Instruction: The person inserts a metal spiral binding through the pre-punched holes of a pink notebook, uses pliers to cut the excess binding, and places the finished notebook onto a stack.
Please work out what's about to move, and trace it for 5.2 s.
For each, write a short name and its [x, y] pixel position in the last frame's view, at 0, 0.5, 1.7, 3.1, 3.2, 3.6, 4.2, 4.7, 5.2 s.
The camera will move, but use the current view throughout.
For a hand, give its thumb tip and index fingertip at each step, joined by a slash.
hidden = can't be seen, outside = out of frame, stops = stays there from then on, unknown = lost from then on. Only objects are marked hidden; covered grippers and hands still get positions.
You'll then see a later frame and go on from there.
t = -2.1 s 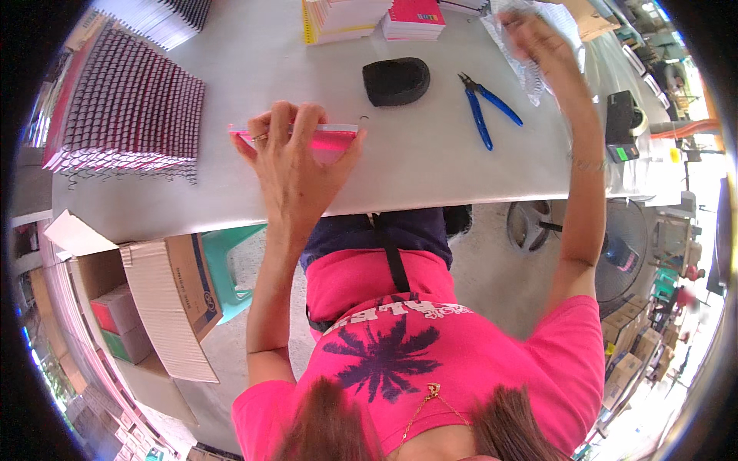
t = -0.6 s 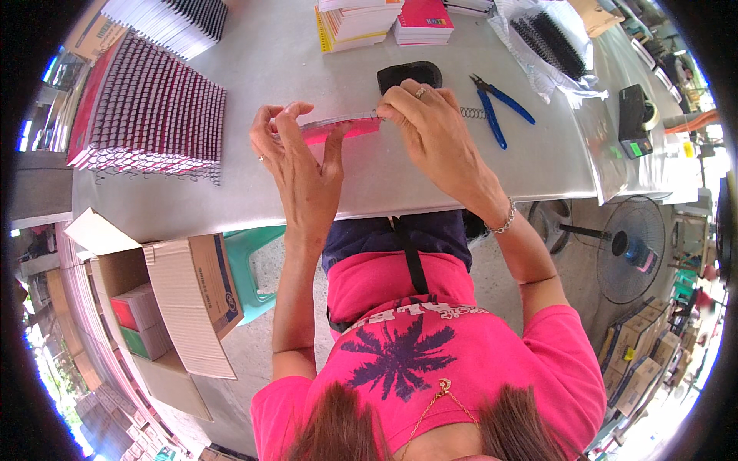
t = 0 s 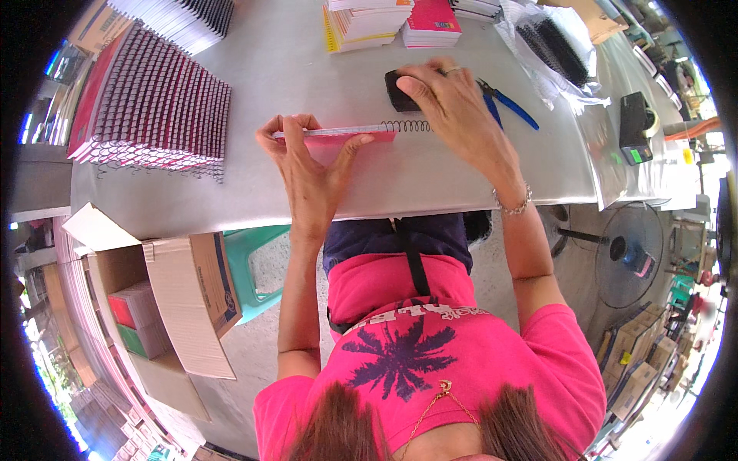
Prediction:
pink notebook: [334, 136] [339, 142] [346, 142] [340, 146] [344, 146] [344, 147] [357, 153] [355, 154] [396, 153]
black spiral coil: [429, 126] [438, 154] [440, 168] hidden hidden [436, 177] [391, 159] [384, 162] [414, 163]
black rounded rubber pad: [409, 90] [412, 81] [419, 135] [393, 157] [400, 161] [382, 140] [375, 129] [372, 128] [388, 126]
left hand: [368, 143]/[317, 126] [378, 153]/[314, 115] [378, 154]/[323, 117] [367, 159]/[327, 125] [373, 161]/[331, 125] [382, 164]/[301, 101] [383, 167]/[309, 99] [382, 168]/[316, 103] [374, 160]/[360, 117]
right hand: [397, 98]/[405, 78] [395, 105]/[409, 59] [428, 144]/[395, 116] [409, 190]/[373, 134] [404, 157]/[384, 107] [386, 168]/[366, 111] [374, 142]/[359, 106] [368, 144]/[361, 105] [374, 125]/[372, 110]

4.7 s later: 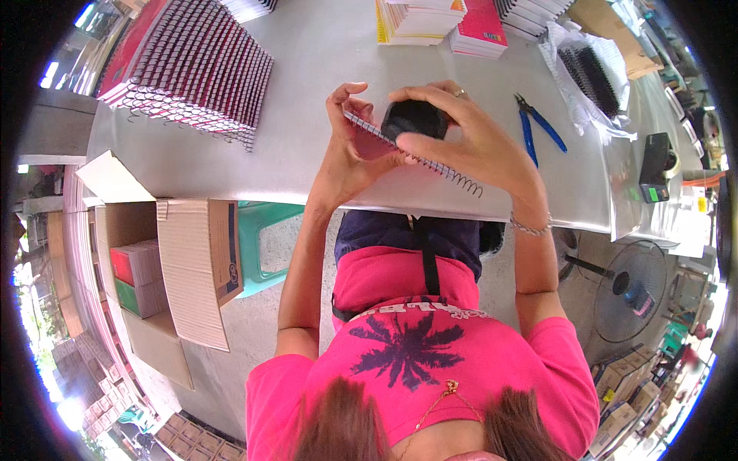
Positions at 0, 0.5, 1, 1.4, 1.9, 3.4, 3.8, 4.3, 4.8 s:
pink notebook: [390, 145] [431, 150] [435, 134] [439, 122] [436, 116] [421, 113] [109, 24] [127, 29] [134, 49]
black spiral coil: [417, 157] [446, 164] [453, 141] [452, 112] [445, 100] [424, 92] hidden [160, 9] [165, 32]
black rounded rubber pad: [415, 121] [428, 123] [445, 115] [479, 86] stops
blue-handled cutting pliers: [534, 123] [534, 123] [534, 123] [534, 123] [553, 132] [438, 169] [552, 124] [551, 124] [556, 130]
left hand: [414, 163]/[359, 89] [407, 154]/[400, 109] [415, 136]/[404, 96] [416, 124]/[407, 102] [415, 117]/[413, 98] [382, 125]/[383, 106] unknown
right hand: [407, 136]/[405, 98] [415, 119]/[412, 105] [452, 103]/[429, 94] [498, 82]/[509, 58] [544, 128]/[556, 115] [446, 166]/[432, 147] [544, 132]/[552, 113] [540, 130]/[550, 109] [530, 96]/[532, 82]

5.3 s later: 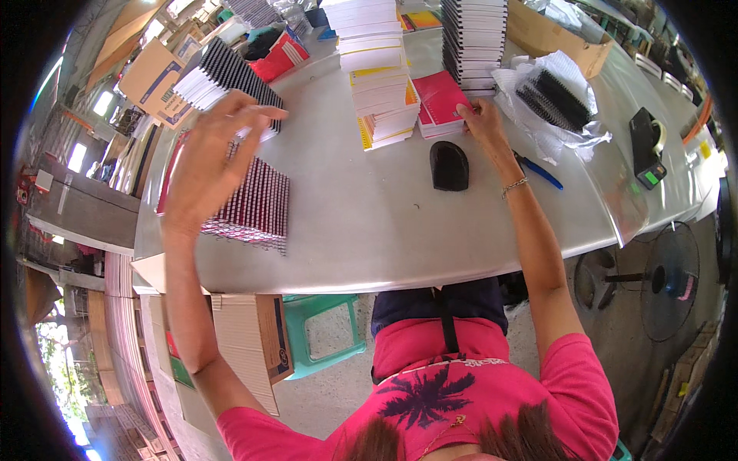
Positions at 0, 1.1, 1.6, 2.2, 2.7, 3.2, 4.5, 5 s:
pink notebook: [441, 97] [381, 215] [378, 219] [382, 217] [380, 215] [378, 217] [395, 222] [395, 224]
black spiral coil: hidden [546, 97] [515, 135] [459, 195] [462, 196] [461, 194] [464, 233] [452, 236]
black rounded rubber pad: [449, 166] [449, 166] [449, 166] [449, 166] [449, 166] [449, 166] [440, 201] [440, 207]
left hand: [266, 124]/[273, 117] [399, 222]/[390, 205] [422, 218]/[392, 201] [422, 215]/[398, 202] [419, 212]/[397, 199] [403, 209]/[362, 191] [416, 230]/[370, 200] [417, 230]/[366, 194]
right hand: [454, 105]/[462, 107] [534, 100]/[536, 94] [493, 136]/[484, 129] [445, 203]/[436, 190] [438, 200]/[439, 194] [425, 205]/[425, 195] [448, 231]/[440, 191] [454, 227]/[441, 207]

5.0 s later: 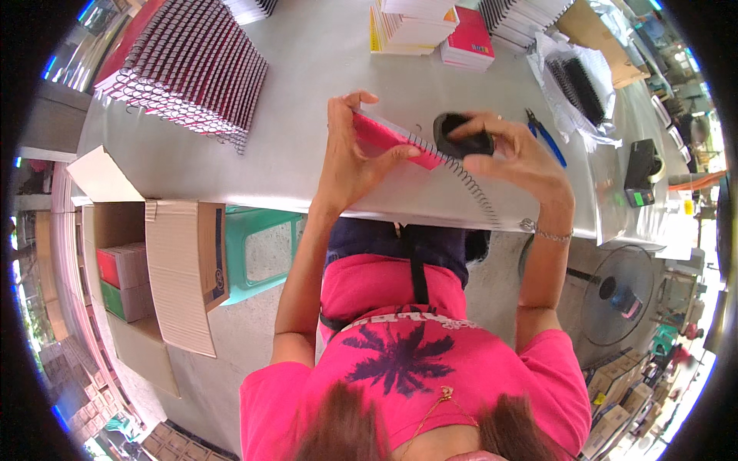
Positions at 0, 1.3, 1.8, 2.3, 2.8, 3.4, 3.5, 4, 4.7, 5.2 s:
pink notebook: [394, 141] [395, 144] [405, 135] [413, 130] [419, 125] [415, 129] [392, 115] [126, 25] [160, 3] [131, 24]
black spiral coil: [461, 173] [427, 154] [426, 127] [425, 112] [420, 110] [415, 111] [394, 88] hidden hidden hidden
black rounded rubber pad: [464, 136] [428, 124] [446, 104] stops
blue-handled cutting pliers: [542, 135] [542, 135] [542, 135] [542, 142] [397, 169] [403, 182] [446, 165] [538, 136] [568, 148] [568, 148]
left hand: [417, 155]/[367, 97] [412, 156]/[357, 86] [410, 135]/[369, 93] [381, 121]/[378, 113] [376, 133]/[378, 119] [370, 138]/[375, 116] [350, 118]/[350, 101] unknown
right hand: [474, 163]/[457, 137] [438, 178]/[417, 132] [455, 109]/[462, 78] [531, 138]/[544, 120] [391, 181]/[393, 144] [418, 161]/[399, 153] [447, 152]/[438, 136] [518, 131]/[524, 114] [513, 47]/[516, 49] [478, 36]/[483, 43]

